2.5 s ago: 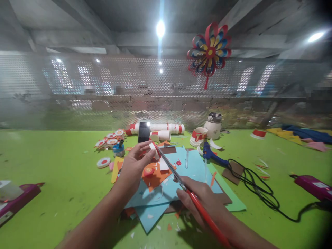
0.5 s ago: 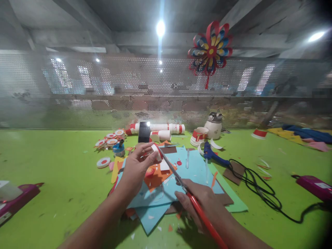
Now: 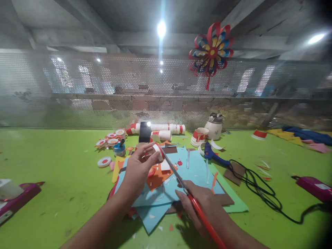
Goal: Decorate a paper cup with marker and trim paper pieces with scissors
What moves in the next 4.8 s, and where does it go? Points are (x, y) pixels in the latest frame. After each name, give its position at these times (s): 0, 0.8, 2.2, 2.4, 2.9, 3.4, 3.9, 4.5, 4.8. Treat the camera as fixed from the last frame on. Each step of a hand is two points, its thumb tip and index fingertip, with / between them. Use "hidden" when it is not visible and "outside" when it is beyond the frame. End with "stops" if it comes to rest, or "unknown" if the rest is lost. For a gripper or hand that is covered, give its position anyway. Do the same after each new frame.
right hand: (178, 192)/(178, 198) (180, 191)/(181, 198) (183, 190)/(182, 193) (183, 189)/(183, 195) (184, 191)/(181, 190) (185, 193)/(182, 195) (187, 194)/(183, 199) (184, 199)/(180, 202) (185, 197)/(183, 204)

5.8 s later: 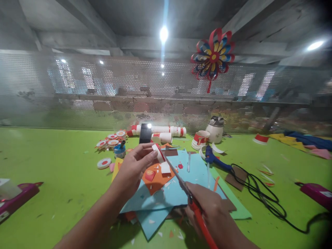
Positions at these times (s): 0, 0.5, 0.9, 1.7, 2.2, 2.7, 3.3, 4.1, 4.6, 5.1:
right hand: (190, 201)/(182, 200) (193, 204)/(181, 186) (193, 202)/(182, 191) (192, 203)/(180, 185) (192, 203)/(180, 191) (192, 202)/(181, 195) (192, 202)/(180, 188) stops

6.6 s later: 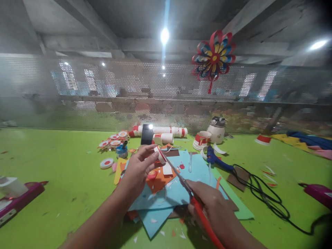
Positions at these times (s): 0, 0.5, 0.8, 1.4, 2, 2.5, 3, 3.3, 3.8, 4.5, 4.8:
right hand: (194, 203)/(181, 188) (194, 204)/(179, 189) (194, 203)/(180, 194) (194, 203)/(179, 189) (192, 204)/(181, 201) (191, 205)/(181, 201) (190, 203)/(179, 187) stops

